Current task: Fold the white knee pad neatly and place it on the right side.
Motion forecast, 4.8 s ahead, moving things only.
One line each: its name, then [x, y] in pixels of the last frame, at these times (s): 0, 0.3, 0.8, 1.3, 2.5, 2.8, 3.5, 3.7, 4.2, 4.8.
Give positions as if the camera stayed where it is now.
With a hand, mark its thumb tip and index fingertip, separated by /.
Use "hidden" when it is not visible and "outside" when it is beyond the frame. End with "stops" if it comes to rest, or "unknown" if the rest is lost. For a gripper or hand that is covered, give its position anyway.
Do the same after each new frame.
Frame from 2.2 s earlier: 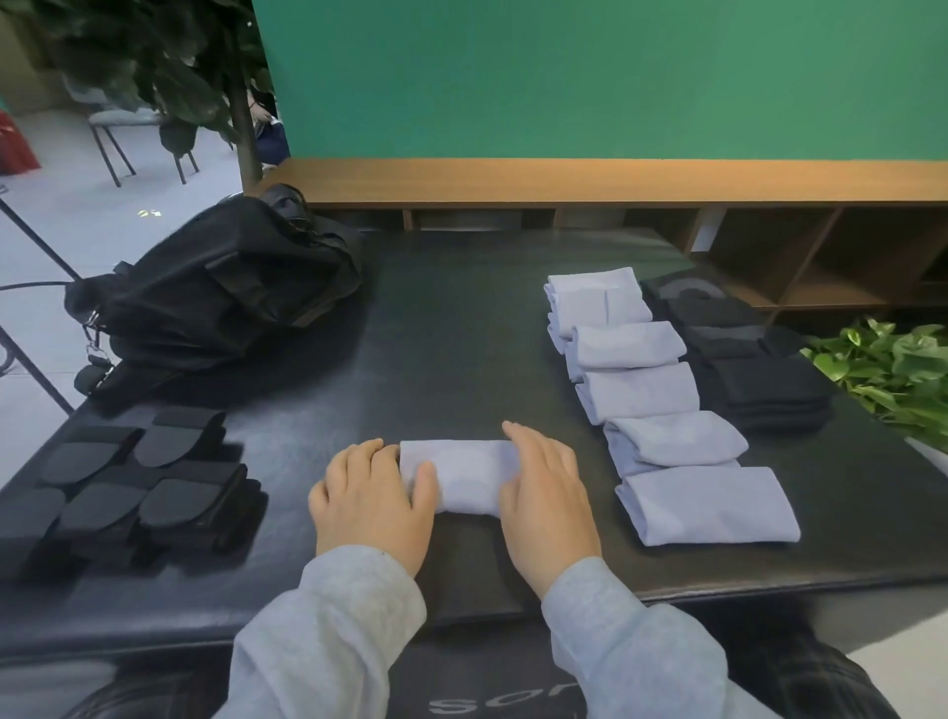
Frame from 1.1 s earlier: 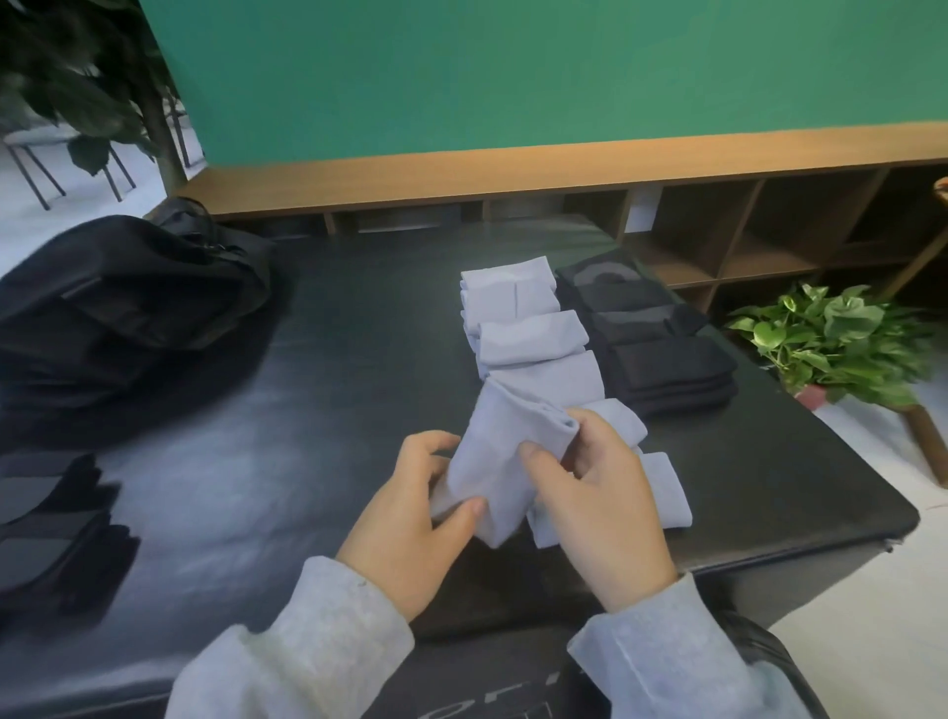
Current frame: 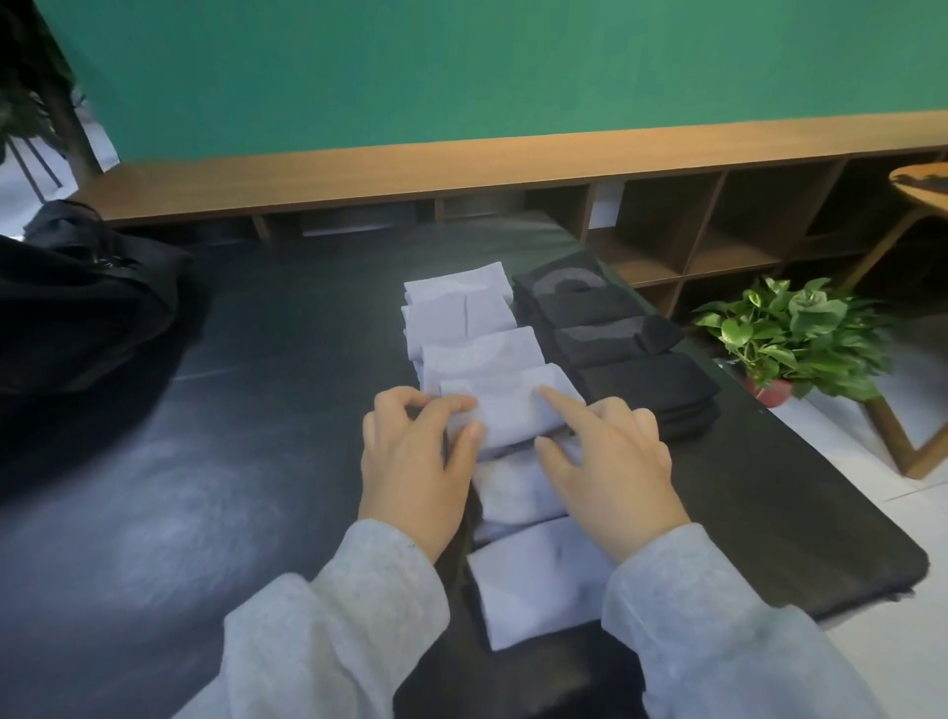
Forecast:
black duffel bag: [77, 299] [77, 299] [77, 299] [77, 299] [77, 299] [77, 299] [77, 299] [77, 299] [77, 299] outside
folded white knee pad: [539, 581] [539, 581] [581, 610] [584, 534] [584, 539] [559, 538] [525, 528] stops
left hand: [473, 423]/[473, 398] [497, 528]/[444, 504] [524, 573]/[500, 596] [509, 505]/[488, 520] [516, 506]/[517, 497] [489, 503]/[505, 509] [214, 501]/[217, 506] [58, 459]/[43, 451] outside outside
right hand: [543, 423]/[543, 369] [585, 493]/[610, 449] [591, 555]/[616, 543] [624, 471]/[655, 469] [663, 484]/[645, 483] [625, 485]/[602, 471] [345, 500]/[305, 487] [271, 521]/[228, 502] [258, 478]/[276, 432] [264, 469]/[273, 433]

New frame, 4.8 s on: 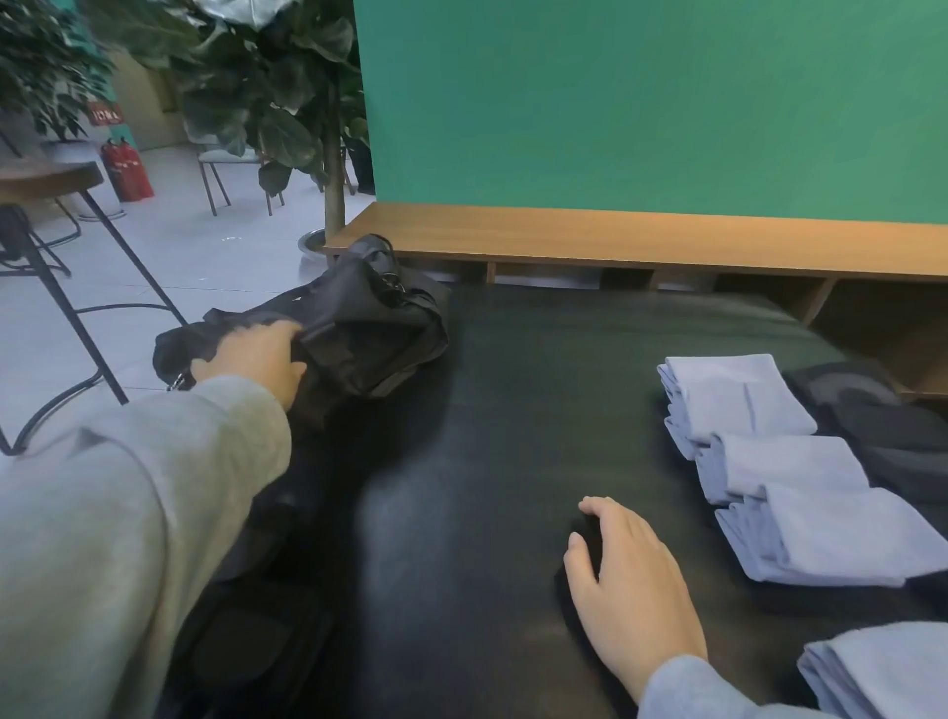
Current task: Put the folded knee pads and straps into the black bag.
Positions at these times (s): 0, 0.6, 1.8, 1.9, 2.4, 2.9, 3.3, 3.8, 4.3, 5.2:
black duffel bag: [318, 338] [377, 349] [494, 344] [507, 341] [554, 370] [597, 433] [587, 452] [579, 459] [664, 392] [616, 488]
left hand: [298, 361]/[292, 325] [473, 354]/[492, 369] [544, 402]/[550, 390] [568, 411]/[571, 395] [619, 460]/[613, 423] [657, 565]/[696, 498] [652, 549]/[587, 466] [555, 519]/[541, 481] [514, 340]/[523, 325] [495, 458]/[484, 442]
right hand: [577, 521]/[577, 485] [576, 518]/[576, 482] [638, 539]/[643, 492] [640, 521]/[647, 487] [728, 388]/[731, 395] [742, 490]/[736, 440] [775, 511]/[777, 433] unknown

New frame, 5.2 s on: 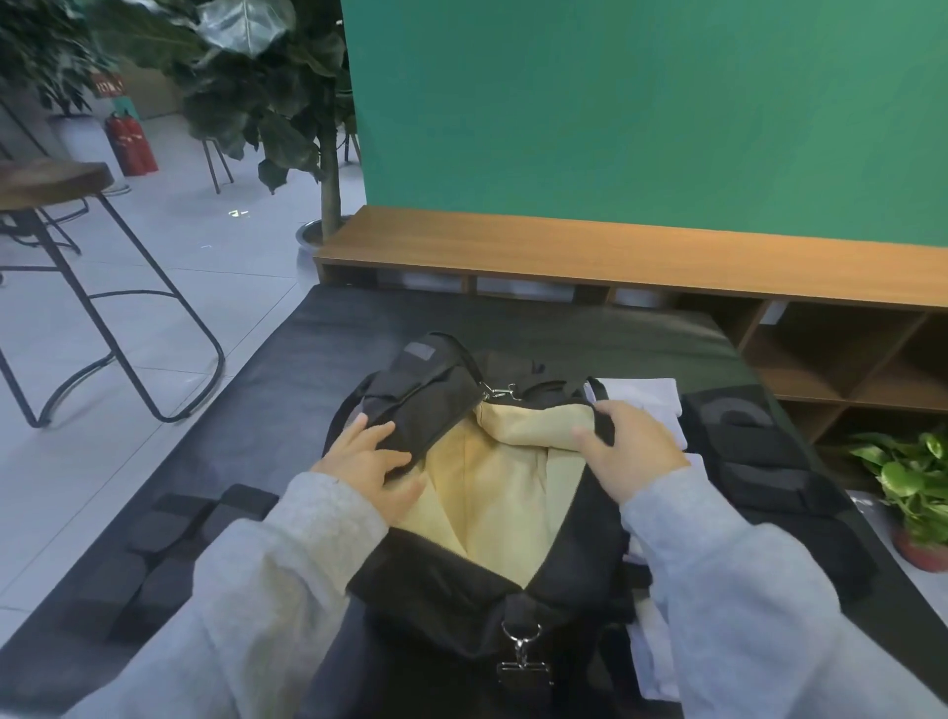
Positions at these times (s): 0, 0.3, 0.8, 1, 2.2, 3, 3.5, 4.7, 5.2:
black duffel bag: [481, 497] [485, 504] [490, 502] [495, 495] [486, 553] [486, 555] [487, 552] [499, 560] [483, 565]
folded white knee pad: [653, 652] [653, 652] [653, 652] [653, 652] [738, 677] [730, 674] [720, 669] [770, 569] [639, 488]
left hand: [416, 468]/[415, 452] [418, 450]/[367, 405] [400, 406]/[382, 428] [349, 397]/[350, 420] [414, 519]/[388, 460] [412, 524]/[391, 463] [420, 524]/[396, 461] [482, 480]/[499, 428] [425, 474]/[453, 410]
right hand: [579, 420]/[590, 404] [557, 429]/[576, 441] [591, 361]/[593, 367] [686, 371]/[681, 379] [641, 686]/[676, 613] [700, 664]/[696, 634] [686, 659]/[684, 617] [738, 562]/[735, 536] [613, 490]/[606, 442]

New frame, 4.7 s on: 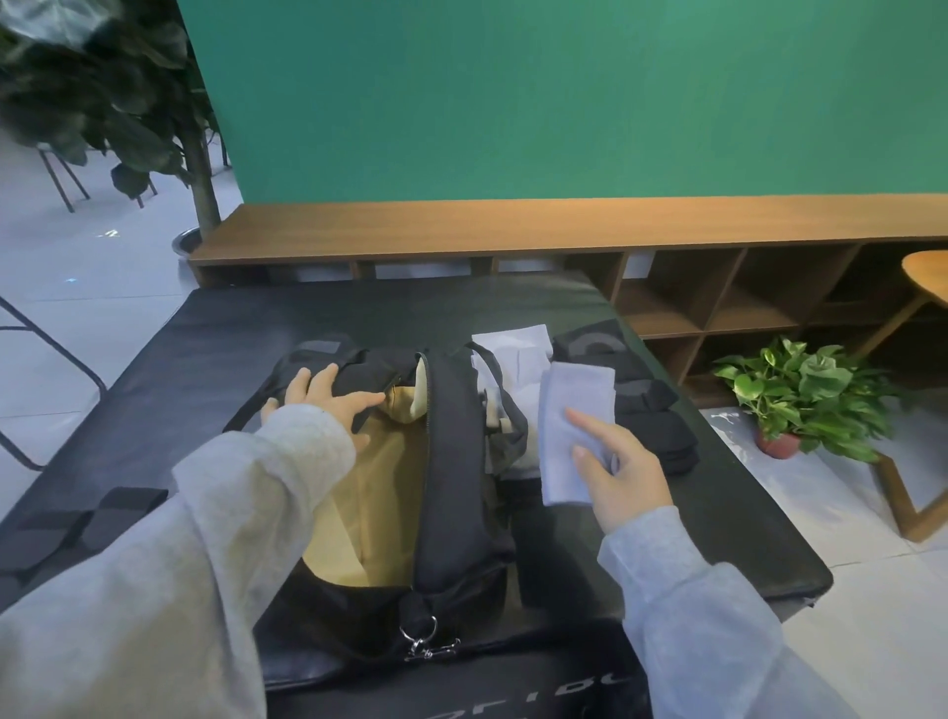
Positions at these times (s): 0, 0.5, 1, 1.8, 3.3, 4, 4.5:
black duffel bag: [393, 497] [382, 506] [379, 499] [364, 459] [378, 445] [373, 478] [382, 490]
folded white knee pad: [576, 431] [444, 374] [378, 448] [369, 346] [301, 409] [312, 406] [312, 406]
left hand: [367, 429]/[379, 382] [313, 436]/[336, 375] [252, 414]/[280, 358] [237, 414]/[273, 365] [240, 392]/[286, 337] [248, 409]/[273, 344] [268, 437]/[264, 372]
right hand: [575, 445]/[563, 420] [450, 394]/[426, 349] [390, 458]/[361, 425] [379, 372]/[361, 337] [314, 400]/[310, 378] [358, 409]/[366, 340] [554, 445]/[563, 409]

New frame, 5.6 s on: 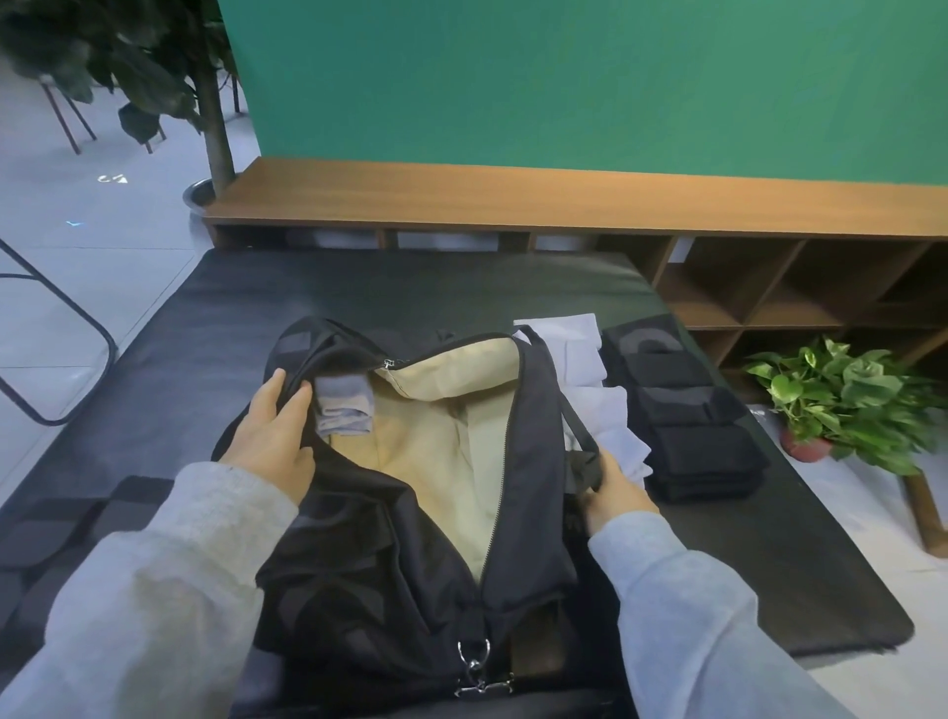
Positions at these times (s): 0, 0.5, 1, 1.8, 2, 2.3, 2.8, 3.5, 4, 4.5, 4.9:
black duffel bag: [422, 497] [421, 496] [420, 500] [397, 494] [398, 492] [395, 479] [387, 464] [387, 458] [400, 480] [426, 483] [426, 487]
folded white knee pad: [622, 454] [612, 499] [661, 479] [407, 419] [394, 428] [402, 393] [394, 374] [371, 385] [385, 387] stops
left hand: [306, 442]/[301, 370] [311, 444]/[305, 372] [320, 439]/[305, 372] [278, 409]/[295, 333] [273, 409]/[297, 332] [268, 411]/[292, 332] [268, 418]/[295, 333] [264, 420]/[294, 334] [273, 426]/[290, 338] [298, 439]/[285, 358] [296, 444]/[286, 364]
right hand: [584, 476]/[582, 460] [593, 511]/[582, 491] [642, 499]/[646, 474] [410, 438]/[377, 390] [395, 442]/[375, 409] [393, 385]/[386, 363] [394, 368]/[393, 335] [376, 378]/[381, 347] [440, 378]/[412, 349] [578, 438]/[570, 413] [547, 413]/[543, 409]

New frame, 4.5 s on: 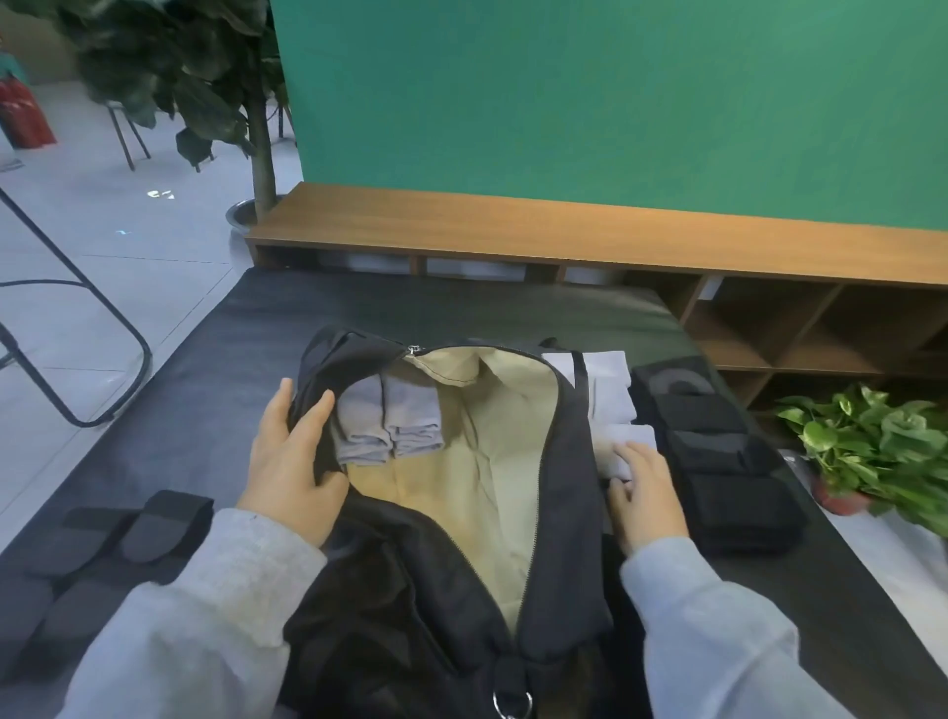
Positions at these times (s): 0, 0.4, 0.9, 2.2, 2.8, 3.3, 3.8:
black duffel bag: [452, 519] [451, 523] [452, 517] [449, 525] [431, 529] [426, 523] [424, 525]
stack of folded white knee pads: [624, 448] [627, 446] [628, 446] [636, 491] [543, 391] [361, 484] [358, 486]
left hand: [328, 466]/[321, 384] [326, 470]/[321, 390] [327, 472]/[327, 392] [362, 473]/[331, 414] [331, 496]/[318, 394] [305, 522]/[300, 407] [318, 521]/[300, 407]
right hand: [607, 481]/[599, 454] [577, 454]/[571, 448] [575, 447]/[580, 449] [621, 531]/[605, 498] [530, 424]/[512, 383] [368, 526]/[337, 487] [346, 511]/[347, 465]

